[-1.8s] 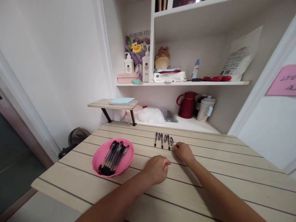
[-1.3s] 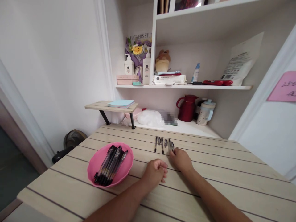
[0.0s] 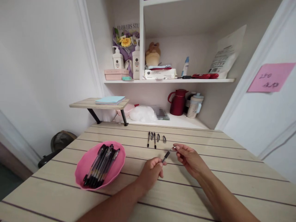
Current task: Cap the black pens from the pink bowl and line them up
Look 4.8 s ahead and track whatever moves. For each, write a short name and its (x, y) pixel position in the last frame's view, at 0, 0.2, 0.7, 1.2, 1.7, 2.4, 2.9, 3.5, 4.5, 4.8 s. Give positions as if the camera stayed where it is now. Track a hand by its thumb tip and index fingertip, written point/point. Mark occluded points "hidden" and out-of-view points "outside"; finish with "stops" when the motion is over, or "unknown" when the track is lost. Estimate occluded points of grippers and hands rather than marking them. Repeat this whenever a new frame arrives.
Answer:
clear and black pen cap: (164, 139) (164, 139) (164, 139) (164, 139) (164, 139) (164, 139) (164, 139) (164, 139) (173, 140) (176, 143)
right hand: (176, 148)/(174, 146) (176, 146)/(174, 145) (173, 150)/(171, 150) (172, 149)/(169, 152) (173, 151)/(172, 152) (172, 153)/(171, 153) (172, 152)/(172, 155) (172, 154)/(170, 153) (172, 139)/(172, 143) (177, 142)/(176, 143)

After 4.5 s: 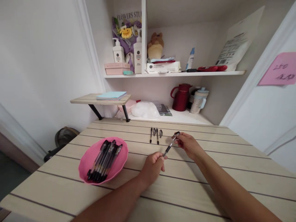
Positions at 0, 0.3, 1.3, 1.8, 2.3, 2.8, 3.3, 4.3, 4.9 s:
black gel pen: (165, 153) (166, 153) (166, 155) (164, 154) (153, 146) (112, 150) hidden hidden hidden
black gel pen: (157, 136) (157, 136) (157, 136) (157, 136) (157, 136) (157, 136) (156, 135) (150, 147) (164, 154)
clear and black pen cap: (176, 136) (180, 138) (172, 146) (169, 146) (160, 140) hidden hidden hidden hidden
left hand: (163, 158)/(167, 159) (164, 159)/(168, 159) (165, 159)/(168, 161) (163, 159)/(166, 162) (149, 152)/(150, 151) (112, 158)/(114, 155) (157, 155)/(158, 149) (152, 149)/(155, 153) (164, 160)/(167, 165)
right hand: (175, 135)/(175, 138) (181, 138)/(179, 138) (175, 143)/(170, 141) (171, 146)/(167, 143) (178, 143)/(171, 145) (170, 147)/(168, 150) (158, 141)/(159, 144) (162, 137)/(162, 135) (175, 138)/(173, 136)

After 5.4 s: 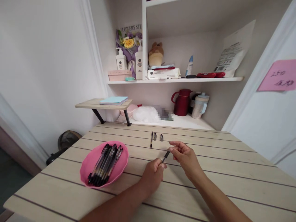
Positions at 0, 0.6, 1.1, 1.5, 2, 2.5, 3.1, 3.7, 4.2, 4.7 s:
black gel pen: (164, 160) (166, 162) (166, 161) (166, 161) (166, 162) (166, 164) (166, 164) (158, 154) (159, 156) (166, 161)
clear and black pen cap: (161, 138) (161, 138) (161, 138) (161, 138) (161, 138) (161, 138) (161, 138) (161, 138) (166, 139) (178, 145)
left hand: (164, 166)/(167, 170) (166, 167)/(170, 172) (166, 167)/(169, 171) (167, 166)/(170, 172) (168, 167)/(170, 173) (165, 167)/(170, 175) (166, 165)/(170, 174) (159, 159)/(164, 165) (161, 160)/(165, 167) (165, 165)/(169, 172)
right hand: (170, 148)/(170, 144) (171, 150)/(168, 151) (172, 150)/(167, 147) (173, 149)/(169, 149) (170, 151)/(173, 154) (173, 150)/(166, 148) (172, 150)/(169, 150) (164, 137)/(165, 139) (164, 140)/(166, 142) (180, 143)/(178, 139)

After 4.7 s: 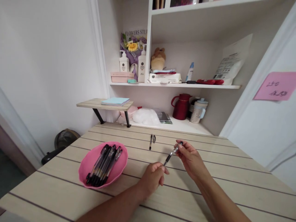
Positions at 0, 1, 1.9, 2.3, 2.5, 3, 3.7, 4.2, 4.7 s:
black gel pen: (166, 163) (165, 163) (165, 163) (163, 164) (161, 165) (153, 154) (113, 158) hidden hidden
black gel pen: (151, 142) (151, 142) (151, 142) (151, 142) (151, 142) (151, 142) (151, 142) (148, 141) (143, 158)
clear and black pen cap: (178, 147) (171, 154) (172, 155) (170, 158) (168, 158) (161, 149) hidden hidden hidden
left hand: (164, 167)/(168, 174) (164, 168)/(167, 174) (165, 166)/(168, 165) (163, 169)/(167, 165) (163, 171)/(169, 166) (151, 160)/(157, 155) (116, 165)/(116, 158) (145, 158)/(146, 151) (144, 153)/(145, 153)
right hand: (179, 146)/(177, 142) (169, 154)/(167, 153) (175, 152)/(169, 146) (171, 153)/(171, 155) (170, 153)/(170, 156) (176, 150)/(170, 152) (158, 155)/(160, 160) (149, 146)/(151, 149) (158, 151)/(159, 153)

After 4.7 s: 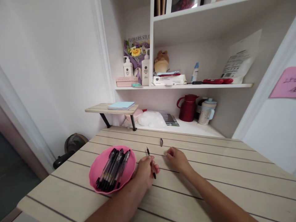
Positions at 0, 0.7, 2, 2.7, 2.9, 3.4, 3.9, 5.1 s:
black gel pen: (151, 163) (156, 165) (173, 167) (172, 166) (173, 167) (172, 166) (173, 167) (166, 164)
left hand: (153, 157)/(153, 157) (160, 161)/(162, 163) (172, 172)/(175, 174) (171, 171)/(174, 173) (171, 172)/(175, 172) (172, 172)/(175, 176) (172, 172)/(176, 174) (167, 164)/(170, 168)
right hand: (166, 155)/(167, 157) (168, 153)/(167, 153) (177, 157)/(177, 159) (181, 156)/(175, 154) (178, 159)/(177, 161) (179, 160)/(175, 158) (178, 161)/(179, 162) (175, 149)/(173, 153)

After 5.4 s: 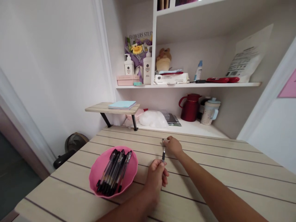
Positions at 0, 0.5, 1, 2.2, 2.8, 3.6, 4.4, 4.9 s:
black gel pen: (163, 161) (167, 163) (177, 171) (182, 178) (178, 175) (140, 161) hidden hidden
clear and black pen cap: (163, 142) (172, 144) (194, 153) (189, 168) (187, 167) (146, 152) hidden hidden
left hand: (165, 163)/(165, 166) (167, 165)/(170, 167) (177, 174)/(180, 175) (181, 180)/(187, 187) (180, 178)/(185, 181) (141, 169)/(142, 172) (98, 171)/(95, 162) (92, 179)/(91, 173)
right hand: (164, 141)/(166, 141) (171, 143)/(172, 148) (197, 152)/(194, 147) (187, 167)/(185, 170) (184, 168)/(183, 168) (193, 181)/(190, 184) (185, 198)/(188, 206) outside

